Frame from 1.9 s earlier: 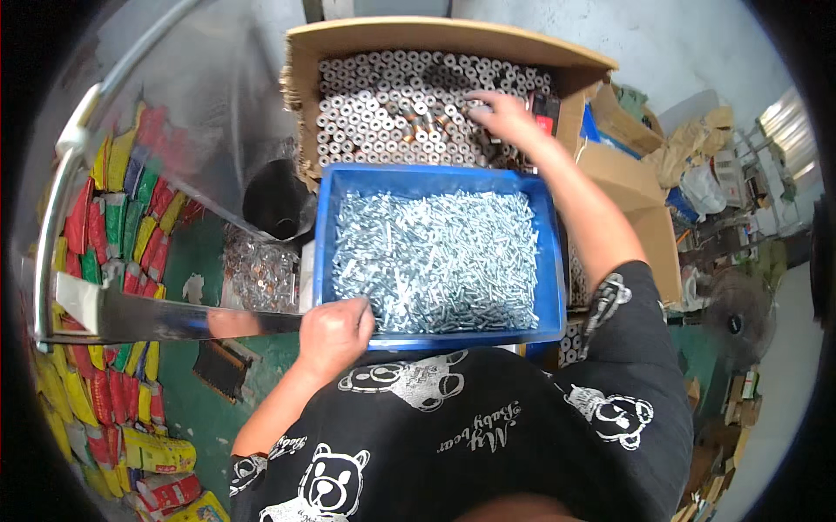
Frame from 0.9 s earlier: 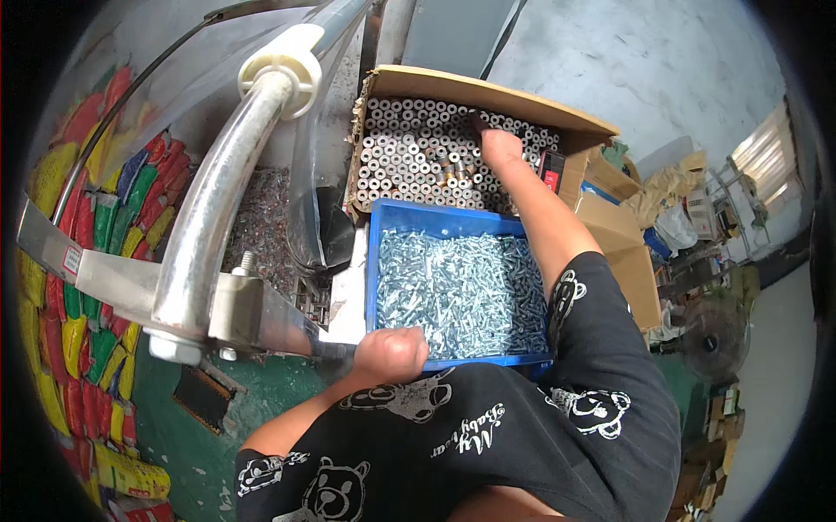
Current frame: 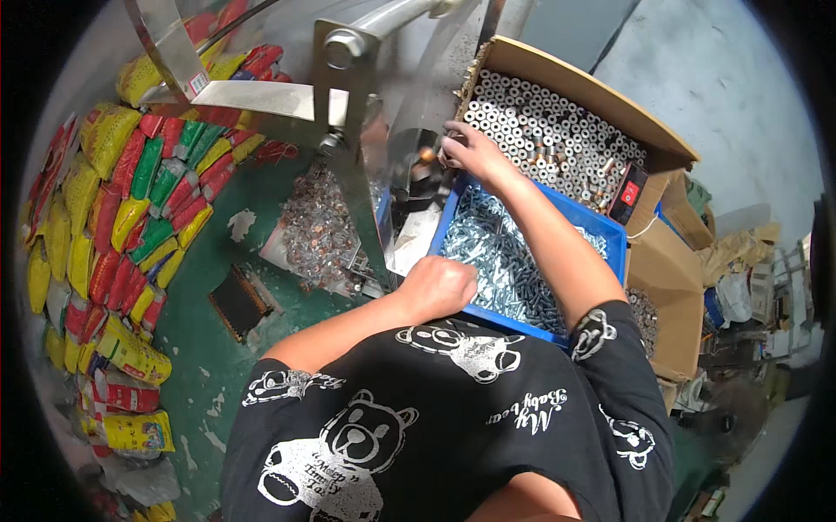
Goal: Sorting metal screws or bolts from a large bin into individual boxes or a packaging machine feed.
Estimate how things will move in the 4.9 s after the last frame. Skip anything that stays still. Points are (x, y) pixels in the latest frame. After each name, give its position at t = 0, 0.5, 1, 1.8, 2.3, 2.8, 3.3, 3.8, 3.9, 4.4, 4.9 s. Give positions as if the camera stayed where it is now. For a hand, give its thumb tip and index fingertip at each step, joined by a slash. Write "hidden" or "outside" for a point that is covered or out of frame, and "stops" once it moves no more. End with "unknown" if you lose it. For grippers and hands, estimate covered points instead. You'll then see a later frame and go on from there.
handful of silver screws: hidden hidden (546, 262) (523, 204) (534, 213) (547, 224) (561, 237) hidden hidden hidden hidden
left hand: (470, 282)/(460, 284) (458, 271)/(455, 267) (458, 269)/(454, 263) (471, 281)/(461, 284) (481, 291)/(472, 292) (476, 294)/(468, 294) (468, 288)/(461, 289) (453, 264)/(450, 256) (454, 264)/(450, 256) (442, 259)/(437, 250) (440, 259)/(434, 253)
right hand: (447, 147)/(451, 133) (543, 280)/(542, 266) (552, 270)/(549, 269) (517, 203)/(520, 210) (519, 192)/(526, 189) (521, 177)/(523, 183) (567, 219)/(557, 211) (658, 432)/(654, 435) (647, 444)/(645, 447) stops

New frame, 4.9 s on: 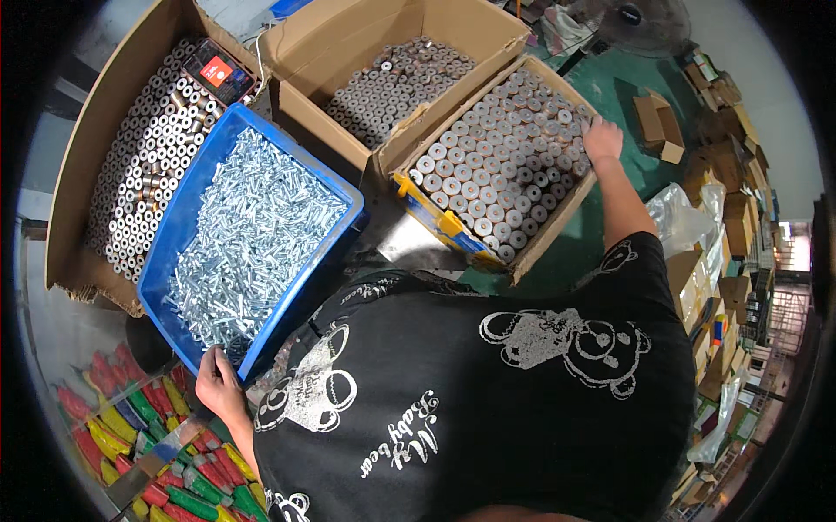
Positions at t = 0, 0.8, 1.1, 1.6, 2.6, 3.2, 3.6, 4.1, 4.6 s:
handful of metal spacers: hidden (584, 131) (557, 147) (548, 131) hidden (230, 76) (167, 139) (114, 222) hidden
left hand: (216, 352)/(214, 349) (211, 349)/(209, 345) (213, 346)/(210, 343) (219, 348)/(216, 343) (229, 366)/(229, 363) (231, 354)/(231, 356) (233, 349)/(237, 359) (233, 349)/(238, 359) (228, 344)/(228, 342)
right hand: (585, 122)/(599, 125) (579, 125)/(586, 124) (566, 134)/(573, 128) (540, 132)/(545, 125) (434, 84)/(438, 84) (220, 69)/(224, 71) (148, 113)/(151, 101) (111, 236)/(111, 216) (214, 244)/(202, 237)

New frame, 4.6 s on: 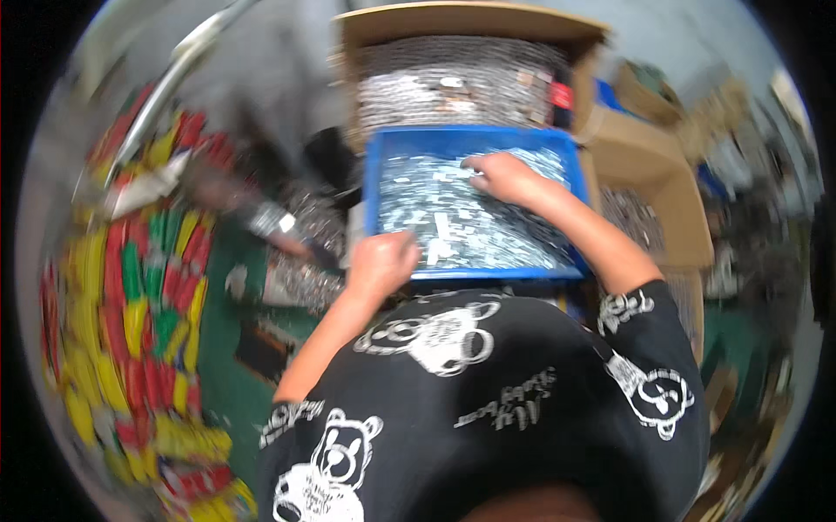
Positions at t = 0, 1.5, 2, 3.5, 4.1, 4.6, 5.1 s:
handful of silver screws: hidden (505, 168) (445, 159) hidden hidden hidden hidden
handful of metal spacers: hidden hidden hidden (681, 314) (656, 250) (633, 206) (634, 234)
left hand: (414, 245)/(409, 244) (416, 243)/(408, 248) (422, 247)/(416, 254) (401, 237)/(398, 233) (401, 241)/(396, 236) (393, 246)/(391, 245) (407, 252)/(406, 249)
right hand: (473, 183)/(466, 169) (497, 157)/(494, 161) (440, 163)/(452, 160) (676, 303)/(673, 305) (651, 297)/(656, 296) (635, 208)/(631, 208) (631, 228)/(631, 226)

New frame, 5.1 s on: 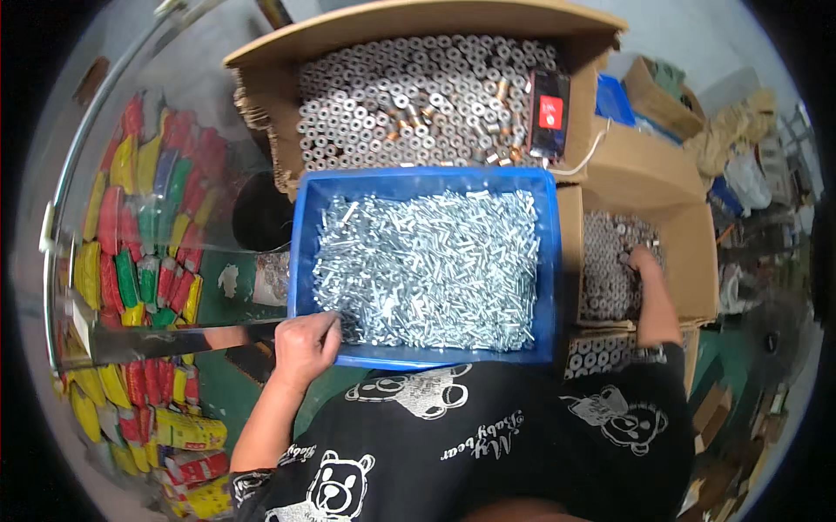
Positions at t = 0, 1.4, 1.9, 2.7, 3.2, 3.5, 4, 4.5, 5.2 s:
handful of metal spacers: (628, 260) (273, 195) hidden hidden hidden hidden hidden hidden hidden
handful of silver screws: hidden hidden hidden (455, 222) (435, 210) (422, 219) (447, 236) (273, 196) hidden
left hand: (335, 325)/(334, 320) (350, 320)/(346, 326) (342, 311)/(340, 307) (334, 311)/(330, 308) (342, 318)/(337, 324) (345, 324)/(341, 328) (361, 328)/(359, 326) (352, 329)/(350, 332) (326, 306)/(326, 295)
right hand: (625, 254)/(626, 250) (270, 185)/(273, 163) (467, 279)/(455, 255) (457, 229)/(453, 221) (426, 206)/(429, 206) (423, 234)/(429, 227) (437, 230)/(436, 217) (276, 195)/(279, 180) (658, 383)/(662, 373)

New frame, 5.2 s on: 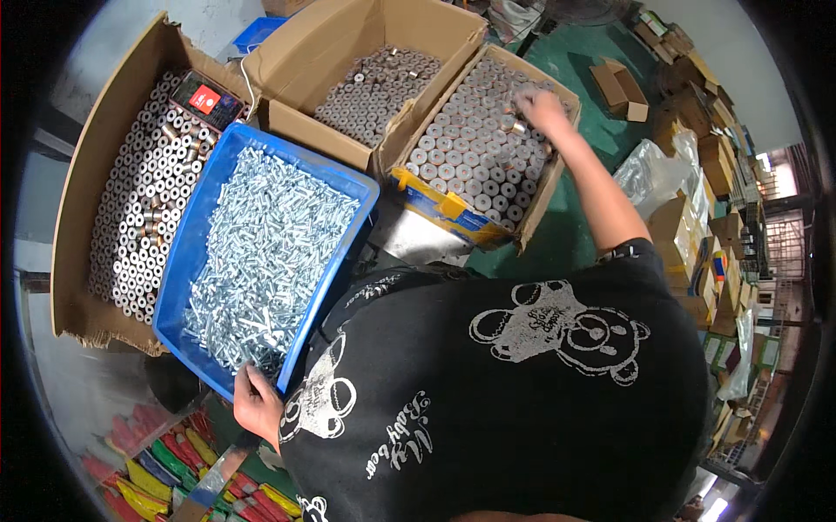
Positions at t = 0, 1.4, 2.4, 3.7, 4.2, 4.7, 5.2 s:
handful of metal spacers: (520, 107) hidden (156, 139) hidden hidden hidden hidden
handful of silver screws: hidden hidden hidden (252, 213) (240, 231) (251, 200) (225, 230)
left hand: (248, 368)/(244, 364) (265, 375)/(263, 373) (266, 364)/(270, 374) (251, 363)/(249, 362) (252, 361)/(253, 363) (268, 345)/(269, 347) (270, 348)/(273, 347)
right hand: (520, 99)/(514, 92) (426, 90)/(429, 89) (153, 148)/(158, 137) (260, 217)/(260, 214) (244, 237)/(240, 236) (251, 208)/(251, 209) (229, 234)/(226, 233)

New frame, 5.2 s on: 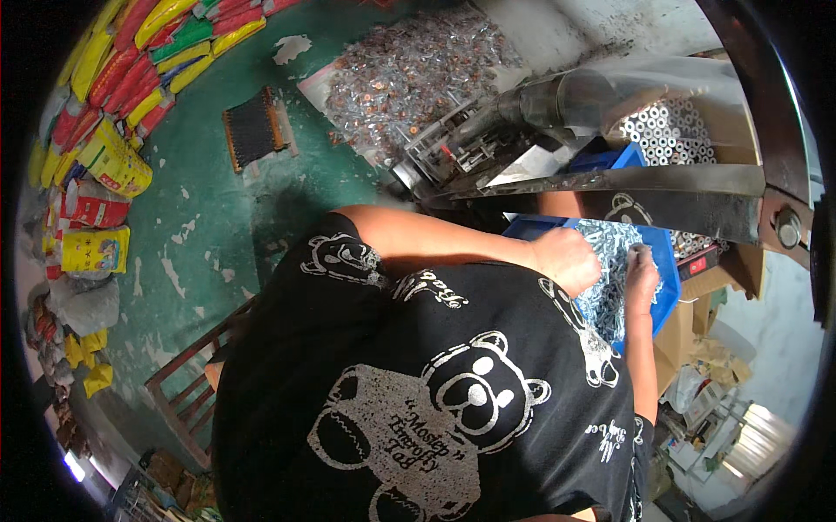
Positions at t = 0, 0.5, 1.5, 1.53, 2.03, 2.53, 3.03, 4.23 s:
handful of silver screws: (635, 253) (637, 134) hidden hidden hidden hidden hidden hidden
handful of metal spacers: hidden hidden (544, 422) (545, 422) (642, 378) hidden hidden (673, 332)
left hand: (579, 283)/(572, 278) (575, 276)/(564, 273) (562, 235)/(559, 222) (563, 237)/(560, 225) (555, 238)/(551, 230) (539, 223)/(533, 215) (524, 222)/(519, 213) (557, 258)/(559, 253)
right hand: (630, 254)/(631, 250) (653, 141)/(645, 128) (544, 421)/(546, 421) (544, 422)/(547, 422) (650, 371)/(644, 370) (543, 419)/(546, 425) (507, 434)/(509, 441) (681, 322)/(673, 315)

